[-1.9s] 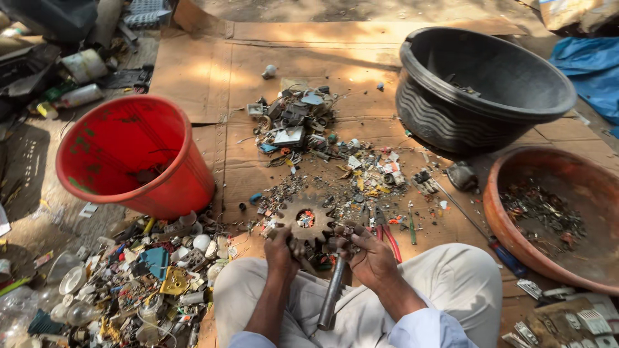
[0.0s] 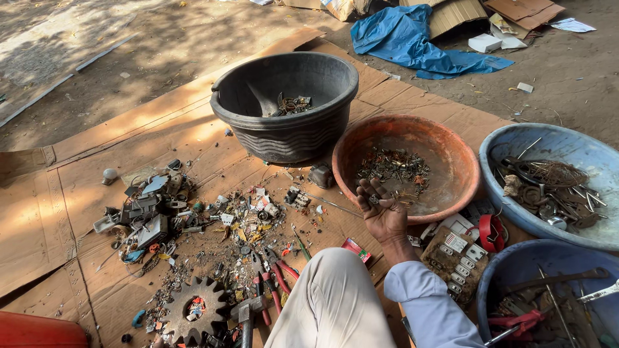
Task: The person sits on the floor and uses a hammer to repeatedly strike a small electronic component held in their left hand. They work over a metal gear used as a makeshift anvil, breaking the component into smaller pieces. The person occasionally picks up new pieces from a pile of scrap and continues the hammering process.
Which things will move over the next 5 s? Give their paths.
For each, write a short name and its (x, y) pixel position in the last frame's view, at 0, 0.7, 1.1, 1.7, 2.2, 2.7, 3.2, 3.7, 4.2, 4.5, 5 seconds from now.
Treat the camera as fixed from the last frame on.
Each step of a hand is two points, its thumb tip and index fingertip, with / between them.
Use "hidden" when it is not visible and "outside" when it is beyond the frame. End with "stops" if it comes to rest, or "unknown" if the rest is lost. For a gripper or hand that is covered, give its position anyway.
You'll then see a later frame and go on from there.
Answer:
metal chisel: hidden (210, 337) outside outside (164, 336) (177, 333) (177, 333) (167, 341) (165, 342) (160, 344) outside
small electronic component: hidden hidden hidden (217, 314) (218, 315) (217, 317) (212, 324) (209, 325) (204, 326) (204, 326) (217, 317)
small metal scrap bits: (373, 201) (270, 246) hidden hidden hidden hidden hidden hidden hidden hidden hidden
left hand: (166, 331)/(174, 336) (179, 323)/(184, 327) (166, 345)/outside outside (159, 320)/(166, 324) (180, 314)/(185, 322) (179, 317)/(186, 323) (167, 323)/(174, 328) (165, 324)/(172, 330) (158, 327)/(165, 333) (142, 337)/(150, 342)
right hand: (382, 201)/(374, 180) (278, 229)/(268, 233) (377, 157)/(367, 160) (219, 314)/(217, 315) (221, 319)/(224, 320) (220, 318)/(222, 319) (219, 327)/(211, 324) (214, 328)/(213, 326) (211, 327)/(207, 327) (210, 327)/(214, 327) (215, 318)/(224, 319)

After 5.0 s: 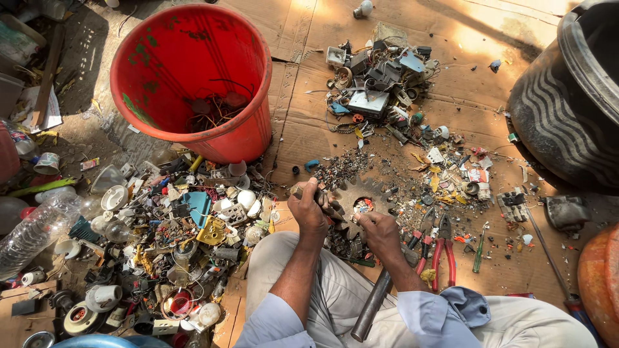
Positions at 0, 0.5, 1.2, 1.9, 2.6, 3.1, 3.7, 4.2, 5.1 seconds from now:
steel-handled hammer: (381, 288) (381, 288) (381, 288) (381, 288) (397, 299) (383, 276) (396, 286) (428, 283) (492, 277)
metal chisel: (315, 201) (317, 202) (336, 207) (347, 218) (349, 227) hidden hidden (335, 206) (357, 214)
small electronic component: (357, 217) (354, 219) (358, 217) (365, 229) hidden hidden hidden hidden hidden
left hand: (312, 180)/(314, 190) (316, 181)/(317, 190) (354, 197)/(350, 205) (366, 209)/(363, 214) (366, 220)/(362, 221) (368, 222)/(370, 220) (367, 215)/(367, 212) (352, 198)/(352, 205) (374, 208)/(365, 213)
right hand: (357, 216)/(358, 222) (355, 216)/(365, 236) (357, 216)/(362, 230) (372, 232)/(374, 235) (387, 277)/(386, 274) (394, 290)/(395, 245) (399, 286)/(401, 237) (421, 304)/(432, 267) (465, 310)/(474, 280)

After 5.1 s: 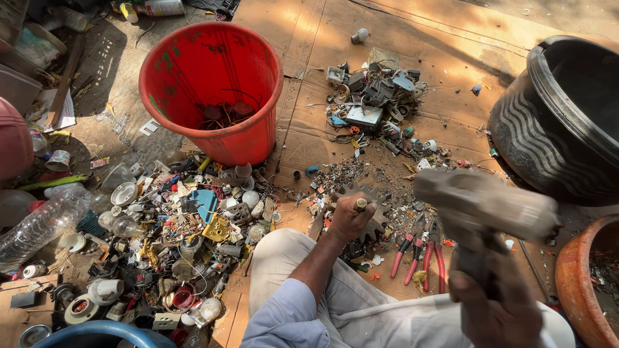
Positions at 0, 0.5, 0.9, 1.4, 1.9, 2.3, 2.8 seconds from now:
steel-handled hammer: (481, 242) (432, 235) (416, 248) (405, 246) (410, 244) stops
metal chisel: (359, 209) (342, 198) (327, 195) (354, 207) (338, 200) (360, 244) (340, 250)
small electronic component: hidden hidden hidden hidden hidden (379, 245) (446, 274)
left hand: (375, 203)/(366, 208) (357, 193)/(356, 200) (333, 176)/(333, 180) (350, 218)/(348, 214) (353, 204)/(355, 202) (379, 237)/(383, 233) (351, 230)/(350, 226)
right hand: (459, 280)/(465, 254) (426, 259)/(433, 222) (410, 246)/(416, 227) (397, 244)/(414, 226) (372, 238)/(369, 234) (383, 249)/(382, 234) (444, 288)/(452, 262)

